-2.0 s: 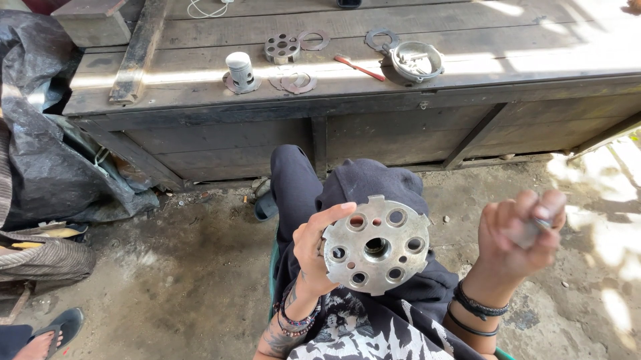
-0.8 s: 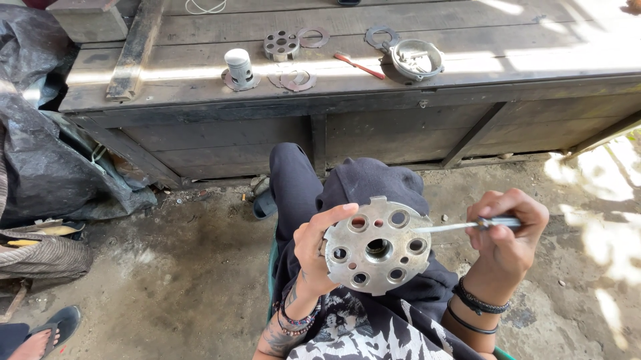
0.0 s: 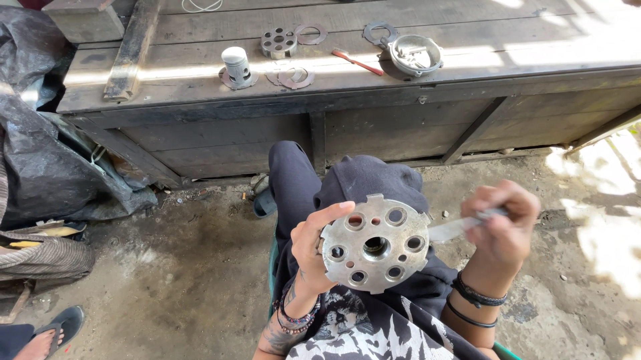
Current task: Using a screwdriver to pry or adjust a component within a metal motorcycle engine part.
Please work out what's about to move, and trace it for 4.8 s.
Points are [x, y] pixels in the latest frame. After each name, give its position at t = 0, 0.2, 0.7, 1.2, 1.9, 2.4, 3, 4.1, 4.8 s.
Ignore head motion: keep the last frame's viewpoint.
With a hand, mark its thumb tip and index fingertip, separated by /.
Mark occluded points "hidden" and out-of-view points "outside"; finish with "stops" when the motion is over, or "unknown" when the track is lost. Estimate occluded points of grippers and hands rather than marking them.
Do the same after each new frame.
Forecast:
round metal clutch plate with holes and hub: [376, 245] [375, 245] [376, 245] [375, 244] [392, 238] [391, 238] [393, 237] [389, 234] [390, 233]
screwdriver with blue and amber handle: [471, 221] [474, 219] [468, 222] [474, 218] [495, 291] [486, 284] [481, 274] [472, 276] [471, 279]
left hand: [353, 238]/[347, 209] [354, 237]/[348, 209] [354, 238]/[348, 209] [352, 233]/[345, 207] [364, 227]/[358, 208] [361, 227]/[350, 207] [361, 224]/[351, 209] [366, 243]/[351, 212] [365, 252]/[351, 212]
right hand: [489, 217]/[481, 207] [495, 218]/[481, 212] [488, 224]/[476, 214] [492, 217]/[484, 210] [522, 327]/[515, 294] [468, 290]/[498, 282] [465, 272]/[499, 266] [454, 267]/[465, 268] [454, 279]/[444, 266]

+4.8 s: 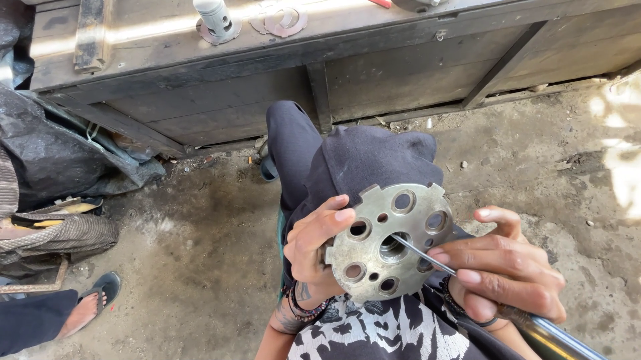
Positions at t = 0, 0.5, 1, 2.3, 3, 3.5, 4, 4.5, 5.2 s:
round metal clutch plate with holes and hub: [391, 243] [391, 243] [391, 243] [391, 243] [391, 244] [396, 248] [398, 250] [402, 248] [411, 250]
screwdriver with blue and amber handle: [493, 302] [483, 305] [485, 305] [492, 306] [491, 307] [507, 301] [496, 310] [488, 310] [463, 314]
left hand: [360, 271]/[343, 216] [357, 271]/[345, 217] [359, 271]/[342, 216] [357, 272]/[345, 218] [357, 271]/[345, 218] [360, 267]/[359, 226] [371, 258]/[373, 231] [374, 245]/[378, 230] [381, 246]/[393, 233]
right hand: [470, 302]/[458, 281] [469, 319]/[463, 283] [474, 314]/[461, 286] [480, 315]/[466, 285] [473, 317]/[466, 287] [505, 316]/[488, 287] [505, 331]/[469, 294] [504, 341]/[478, 305] [433, 305]/[435, 278]

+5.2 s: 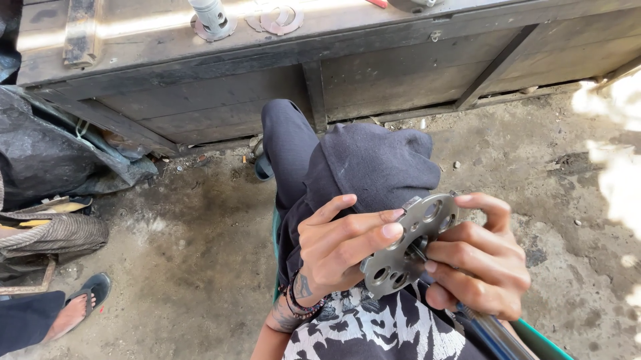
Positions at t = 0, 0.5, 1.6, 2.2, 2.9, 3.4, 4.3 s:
round metal clutch plate with holes and hub: [411, 245] [327, 228] [363, 176] [369, 207] [375, 180] stops
screwdriver with blue and amber handle: [463, 308] [620, 285] [449, 286] [430, 299] [449, 278] [447, 284] [444, 272]
left hand: [380, 241]/[393, 227] [311, 206]/[294, 131] [322, 204]/[419, 204] [316, 238]/[408, 183] [337, 215]/[418, 223] [334, 211]/[409, 160] [334, 209]/[426, 199]
right hand: [433, 299]/[434, 273] outside/[587, 274] [462, 320]/[461, 303] [455, 323]/[435, 279] [473, 303]/[436, 243] [464, 315]/[426, 257] [457, 296]/[448, 274]

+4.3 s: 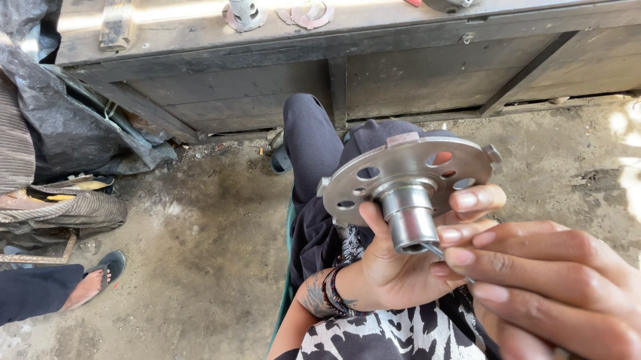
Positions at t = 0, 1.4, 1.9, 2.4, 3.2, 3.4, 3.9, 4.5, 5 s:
round metal clutch plate with holes and hub: [406, 187] [408, 200] [411, 202] [413, 196] [415, 198] [414, 197] [412, 204] [417, 203] [416, 200]
screwdriver with blue and amber handle: [475, 285] [474, 290] [537, 319] [578, 274] [507, 318] [500, 319] [495, 318] [512, 321] [521, 320]
left hand: [365, 212]/[459, 209] [371, 222]/[450, 175] [364, 226]/[462, 215] [370, 221]/[463, 213] [372, 222]/[452, 169] [371, 221]/[458, 175] [372, 228]/[456, 193] [377, 227]/[468, 195] [376, 224]/[459, 203]
right hand: [488, 311]/[478, 287] [480, 322]/[472, 287] outside/[516, 306] [640, 301]/[546, 267] [503, 343]/[499, 298] [473, 324]/[486, 292] [482, 343]/[472, 292] [496, 344]/[494, 298] [520, 351]/[504, 302]

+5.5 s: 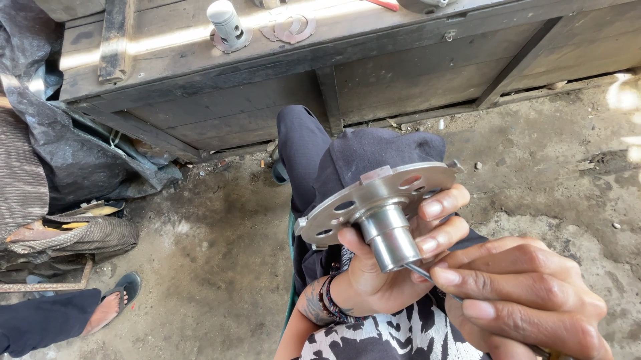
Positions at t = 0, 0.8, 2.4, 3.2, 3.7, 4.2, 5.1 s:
round metal clutch plate with holes and hub: [380, 210] [378, 206] [308, 226] hidden hidden hidden [376, 210]
screwdriver with blue and amber handle: [486, 315] [551, 284] [513, 57] [451, 27] [459, 24] [446, 47] [571, 252]
left hand: [342, 235]/[421, 190] [339, 232]/[427, 186] [292, 242]/[311, 181] unknown
right hand: [477, 319]/[473, 305] [611, 320]/[524, 276] [510, 47]/[507, 35] [445, 44]/[453, 23] [458, 38]/[460, 25] [448, 59]/[449, 44] [600, 272]/[567, 241]

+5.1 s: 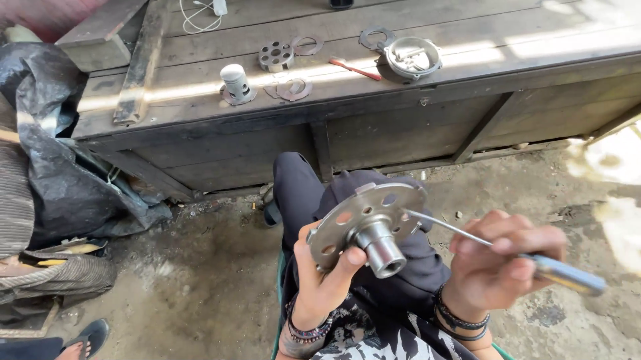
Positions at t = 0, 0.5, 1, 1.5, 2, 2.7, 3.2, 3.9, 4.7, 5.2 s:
round metal clutch plate with holes and hub: [369, 226] [368, 237] [372, 244] [374, 239] [377, 241] [378, 240] [376, 247] [386, 246] [384, 246] [376, 237]
screwdriver with blue and amber handle: [511, 252] [448, 265] [454, 269] [452, 264] [446, 269] [451, 265] [458, 281] [453, 272] [456, 269] [492, 296]
left hand: [357, 253]/[346, 223] [358, 253]/[363, 245] [361, 253]/[366, 260] [361, 250]/[371, 233] [364, 250]/[365, 262] [365, 249]/[375, 237] [359, 245]/[363, 234] [374, 239]/[379, 217] [369, 238]/[374, 221] [344, 247]/[355, 224]
right hand: [529, 263]/[509, 246] [439, 269]/[426, 238] [425, 250]/[426, 243] [421, 242]/[424, 241] [424, 245]/[413, 230] [428, 234]/[418, 227] [423, 255]/[413, 241] [413, 240]/[406, 242] [412, 240]/[409, 242] [479, 279]/[466, 258]

